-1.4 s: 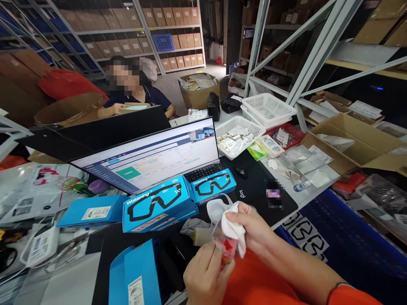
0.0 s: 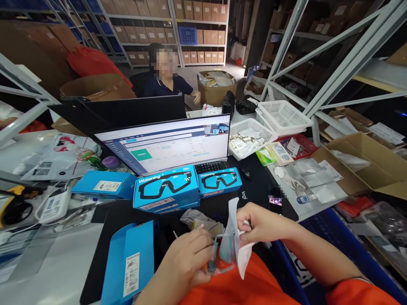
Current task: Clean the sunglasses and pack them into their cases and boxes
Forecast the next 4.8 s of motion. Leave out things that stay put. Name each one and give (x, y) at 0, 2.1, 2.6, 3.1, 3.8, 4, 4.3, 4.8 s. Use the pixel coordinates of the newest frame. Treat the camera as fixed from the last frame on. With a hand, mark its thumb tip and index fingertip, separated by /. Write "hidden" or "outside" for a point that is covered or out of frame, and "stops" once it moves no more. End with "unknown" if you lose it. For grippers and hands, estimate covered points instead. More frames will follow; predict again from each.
clear-framed sunglasses with red mirrored lens: (223, 253) hidden hidden (212, 240) (218, 213) (214, 213) (219, 219) (220, 218)
white cleaning cloth: (239, 239) hidden hidden (229, 219) (226, 232) (222, 228) (230, 220) (227, 242)

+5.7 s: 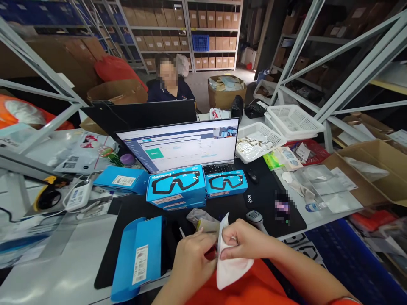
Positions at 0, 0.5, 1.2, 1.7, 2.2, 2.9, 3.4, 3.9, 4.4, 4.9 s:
clear-framed sunglasses with red mirrored lens: (214, 250) (212, 249) (213, 230) (215, 226) (217, 224) (221, 220) (221, 223) (221, 228) (224, 226) (226, 227)
white cleaning cloth: (230, 261) (228, 259) (251, 234) (227, 233) (230, 228) (221, 238) (225, 234) (231, 228) (234, 228) (237, 225)
left hand: (214, 249)/(220, 247) (211, 248)/(216, 247) (202, 238)/(203, 227) (213, 237)/(212, 230) (216, 236)/(216, 236) (217, 234)/(214, 230) (217, 236)/(216, 235) (217, 237)/(218, 238) (221, 236)/(223, 234) (221, 235)/(223, 228)
right hand: (221, 260)/(240, 245) (216, 258)/(237, 242) (247, 224)/(249, 228) (222, 218)/(240, 226) (224, 216)/(242, 224) (218, 228)/(239, 236) (225, 220)/(242, 230) (231, 211)/(243, 222) (232, 210)/(247, 221) (235, 208)/(250, 218)

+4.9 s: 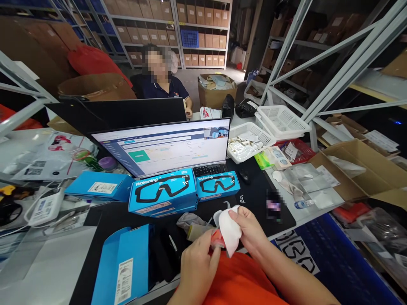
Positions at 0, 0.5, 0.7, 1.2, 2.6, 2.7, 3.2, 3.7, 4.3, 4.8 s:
clear-framed sunglasses with red mirrored lens: (218, 235) (185, 239) (187, 241) (202, 244) (204, 260) (207, 251) (214, 247) (234, 226) (245, 231) (250, 226)
white cleaning cloth: (230, 230) (235, 209) (231, 212) (233, 207) stops
yellow spare lens in a translucent sleeve: (198, 232) (198, 232) (198, 232) (198, 232) (198, 232) (198, 232) (198, 232) (202, 237) (210, 233) (222, 210)
left hand: (213, 243)/(215, 235) (181, 248)/(182, 238) (179, 248)/(180, 233) (189, 254)/(193, 225) (191, 257)/(195, 255) (192, 255)/(194, 254) (199, 261)/(196, 269) (196, 257)/(203, 241) (206, 231)/(207, 225) (214, 216)/(219, 208)
right hand: (228, 214)/(243, 223) (234, 215)/(235, 209) (233, 217)/(229, 209) (217, 230)/(209, 232) (223, 237)/(216, 238) (222, 242)/(223, 245) (227, 245)/(232, 242) (248, 227)/(247, 223) (261, 232)/(259, 229) (267, 228)/(265, 226)

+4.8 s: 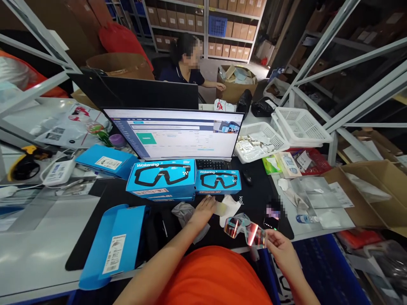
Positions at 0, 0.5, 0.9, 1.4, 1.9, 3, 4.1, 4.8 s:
clear-framed sunglasses with red mirrored lens: (245, 230) (236, 225) (229, 235) (234, 235) (220, 234) (207, 230) (198, 243) (190, 227)
frosted plastic bag: (183, 213) (190, 217) (192, 216) (193, 218) (191, 216) (186, 222) (188, 231) (187, 223)
left hand: (210, 211)/(217, 205) (194, 236)/(200, 233) (194, 228)/(200, 225) (202, 237)/(206, 238) (199, 231)/(201, 234) (194, 233)/(197, 236) (190, 243)/(192, 251) (188, 231)/(190, 235)
right hand: (262, 238)/(260, 234) (251, 233)/(251, 231) (244, 240)/(244, 239) (247, 243)/(246, 242) (234, 238)/(232, 239) (220, 230)/(216, 227) (211, 249)/(208, 253) (200, 234)/(194, 231)

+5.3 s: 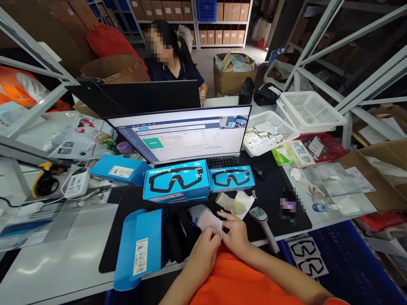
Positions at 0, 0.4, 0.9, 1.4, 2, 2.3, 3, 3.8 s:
clear-framed sunglasses with red mirrored lens: (207, 221) (209, 221) (214, 221) (214, 219) (212, 245) (213, 248) (212, 251) (219, 236)
frosted plastic bag: (204, 219) (205, 219) (210, 220) (209, 217) (212, 245) (214, 247) (212, 251) (219, 229)
left hand: (216, 241)/(221, 247) (188, 227)/(190, 217) (206, 224)/(201, 219) (203, 223)/(203, 224) (204, 250)/(202, 257) unknown
right hand: (222, 229)/(215, 230) (218, 222)/(214, 224) (220, 225)/(219, 225) (221, 222)/(220, 224) (223, 239)/(217, 243) (224, 245)/(218, 248) (222, 251)/(218, 254) (222, 242)/(221, 241)

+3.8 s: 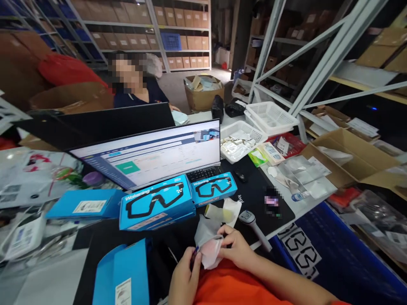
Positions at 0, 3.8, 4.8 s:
clear-framed sunglasses with red mirrored lens: (209, 249) (180, 239) (178, 267)
frosted plastic bag: (208, 241) (180, 240) (177, 267)
left hand: (200, 253)/(200, 257) (187, 259)/(192, 255) (180, 286)/(177, 275)
right hand: (211, 253)/(212, 254) (183, 249)/(178, 228) (184, 283)/(168, 269)

